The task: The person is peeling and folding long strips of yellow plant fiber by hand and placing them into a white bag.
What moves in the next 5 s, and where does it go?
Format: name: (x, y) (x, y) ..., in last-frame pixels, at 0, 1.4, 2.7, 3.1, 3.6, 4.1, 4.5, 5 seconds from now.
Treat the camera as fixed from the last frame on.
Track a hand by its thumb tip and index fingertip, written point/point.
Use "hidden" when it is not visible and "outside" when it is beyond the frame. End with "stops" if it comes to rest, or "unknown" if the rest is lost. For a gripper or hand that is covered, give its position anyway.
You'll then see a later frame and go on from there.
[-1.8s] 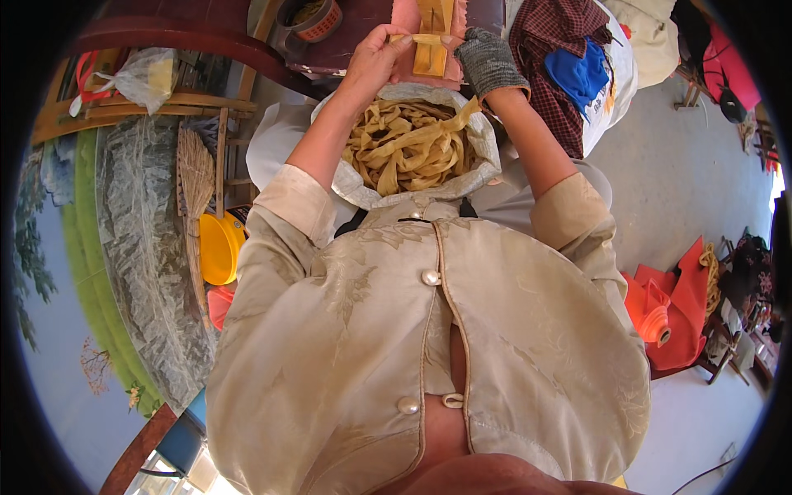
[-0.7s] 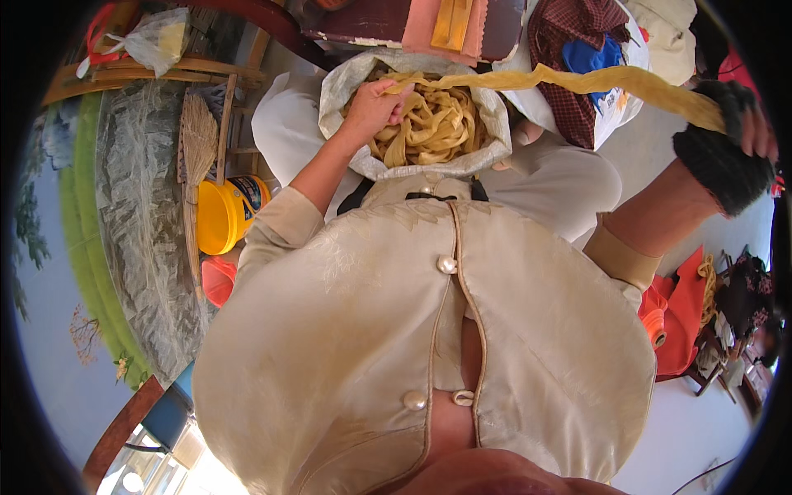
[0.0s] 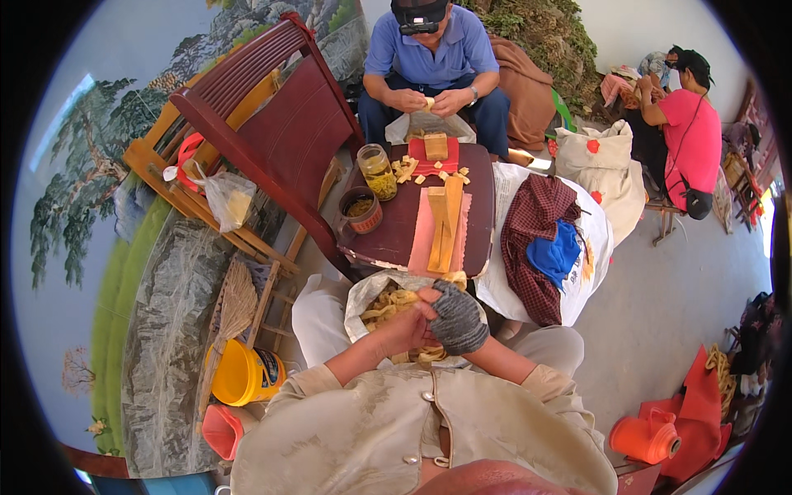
long yellow fiber strip: (427, 317) (424, 288) (427, 305) (401, 309) (434, 267) (439, 244) (450, 263) (432, 278)
left hand: (434, 309)/(445, 306) (422, 288)/(426, 281) (425, 305)/(433, 288) (399, 298)/(409, 290) (420, 267)/(426, 265) (424, 246)/(425, 246) (409, 270)/(407, 269) (411, 286)/(417, 287)
right hand: (421, 306)/(423, 298) (432, 301)/(436, 287) (422, 299)/(427, 307) (400, 320)/(408, 318) (445, 279)/(450, 280) (446, 246)/(449, 251) (456, 276)/(457, 274) (430, 296)/(430, 294)

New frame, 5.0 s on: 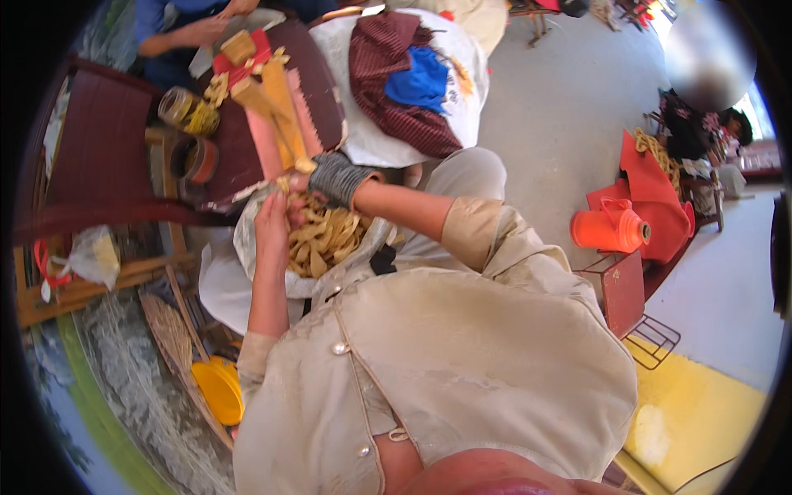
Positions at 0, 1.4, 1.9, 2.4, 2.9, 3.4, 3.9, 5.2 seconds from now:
long yellow fiber strip: (301, 171) (299, 197) (295, 153) (290, 134) (311, 129) (378, 201) (336, 186) (301, 201)
left hand: (283, 193)/(291, 189) (281, 177)/(284, 186) (281, 159)/(280, 155) (275, 144)/(276, 143) (284, 153)/(276, 158) (315, 215)/(309, 227) (327, 212)/(333, 212) (288, 196)/(293, 181)
right hand: (309, 190)/(308, 187) (302, 215)/(298, 204) (302, 154)/(306, 150) (298, 134)/(302, 130) (315, 139)/(319, 130) (382, 158)/(387, 157) (331, 182)/(332, 178) (301, 191)/(304, 203)

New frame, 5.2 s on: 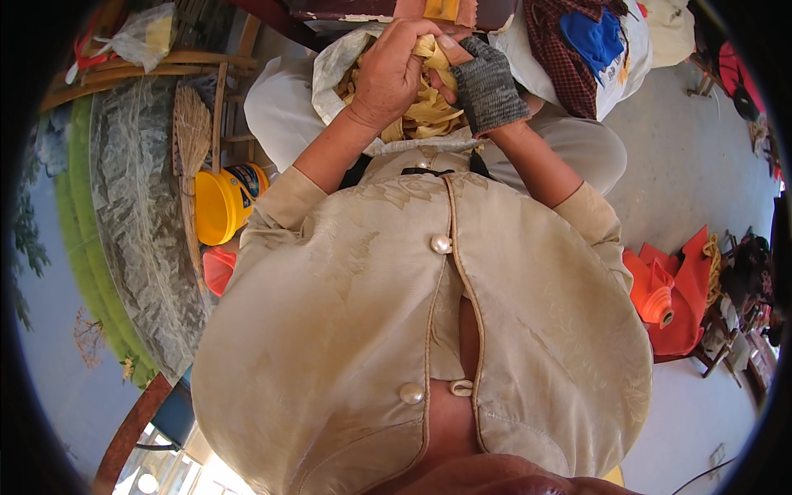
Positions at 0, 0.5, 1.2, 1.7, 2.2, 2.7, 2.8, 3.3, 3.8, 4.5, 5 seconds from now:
long yellow fiber strip: (431, 54) (436, 46) (437, 46) (431, 44) (432, 51) (447, 42) (456, 45) (440, 66) (405, 57) outside (434, 5)
left hand: (420, 42)/(436, 30) (422, 40)/(440, 30) (427, 42)/(432, 32) (432, 42)/(435, 36) (423, 38)/(427, 34) (445, 47)/(443, 35) (443, 44)/(441, 34) (432, 65)/(444, 42) (387, 45)/(402, 31) outside (435, 32)/(436, 39)
right hand: (438, 44)/(430, 59) (452, 48)/(450, 46) (456, 28)/(446, 37) (432, 59)/(441, 47) (442, 59)/(439, 66) (462, 23)/(460, 40) (478, 20)/(473, 38) (437, 57)/(452, 62) (407, 70)/(418, 67) outside (444, 16)/(452, 6)

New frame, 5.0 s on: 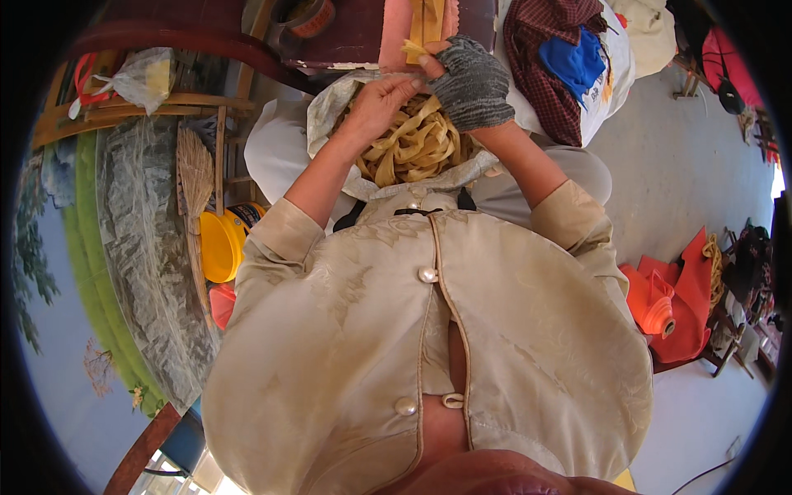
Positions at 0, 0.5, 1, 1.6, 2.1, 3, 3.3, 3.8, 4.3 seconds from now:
long yellow fiber strip: (416, 53) (405, 100) (407, 97) (404, 98) (422, 82) (421, 154) (411, 152) (385, 132) (424, 45)
left hand: (419, 80)/(421, 84) (415, 115)/(430, 108) (392, 78)/(405, 72) (400, 85)/(405, 74) (395, 74)/(398, 70) (399, 157)/(411, 151) (384, 166)/(396, 154) (370, 121)/(368, 114) (400, 44)/(400, 40)
right hand: (426, 64)/(433, 51) (398, 94)/(403, 91) (409, 85)/(406, 106) (415, 101)/(406, 107) (457, 58)/(437, 76) (429, 159)/(439, 145) (427, 159)/(431, 146) (397, 149)/(408, 141) (441, 51)/(448, 49)

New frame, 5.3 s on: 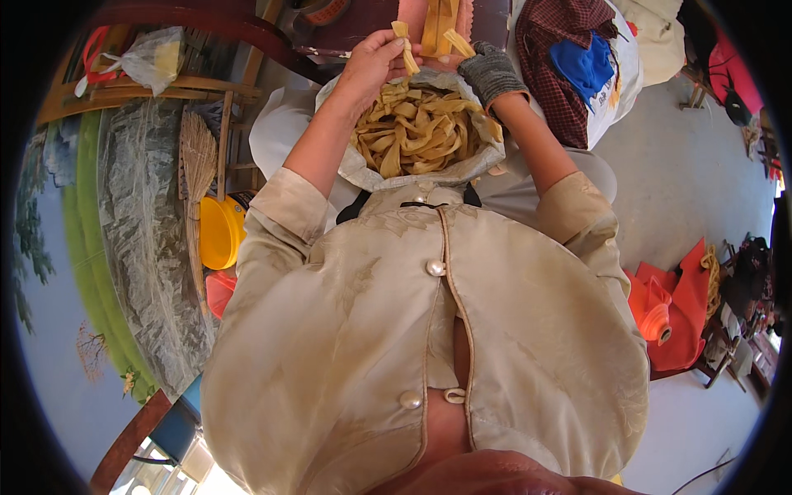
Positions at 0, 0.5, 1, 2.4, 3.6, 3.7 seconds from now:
left hand: (401, 40)/(410, 40) (406, 48)/(412, 42) (416, 41)/(417, 35) (418, 42)/(432, 51) (439, 83)/(444, 61) (439, 85)/(444, 62)
right hand: (445, 56)/(463, 58) (431, 61)/(434, 70) (439, 47)/(449, 49) (436, 64)/(443, 42) (451, 80)/(459, 56) (451, 81)/(457, 57)

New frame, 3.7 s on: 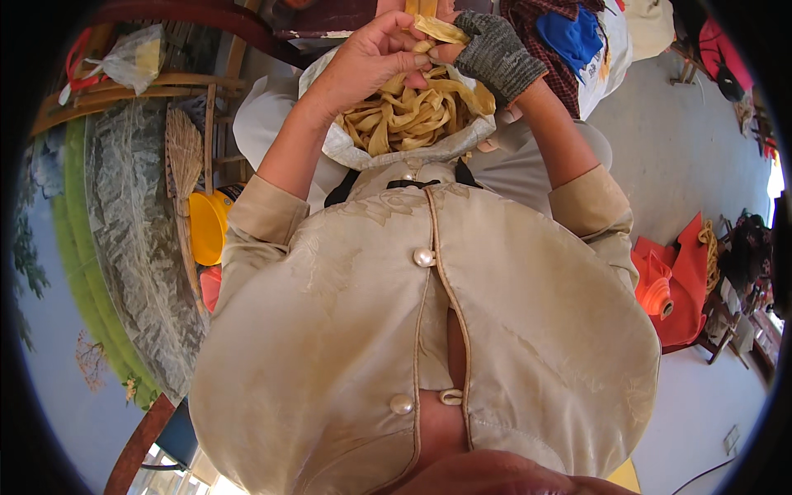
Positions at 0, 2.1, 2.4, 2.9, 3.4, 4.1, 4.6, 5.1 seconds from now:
long yellow fiber strip: (442, 30) (440, 54) (442, 53) (431, 57) (423, 41) (405, 70) (399, 73) (400, 57)
left hand: (424, 53)/(427, 32) (424, 87)/(413, 76) (412, 61)/(417, 59) (405, 66)/(415, 66) (394, 67)/(395, 57) (410, 70)/(424, 73) (374, 65)/(384, 49) (389, 54)/(389, 43)
right hand: (436, 51)/(441, 28) (435, 80)/(432, 73) (435, 58)/(431, 62) (427, 67)/(445, 92) (427, 36)/(425, 37) (410, 68)/(401, 59) (400, 82)/(398, 68) (406, 71)/(419, 52)

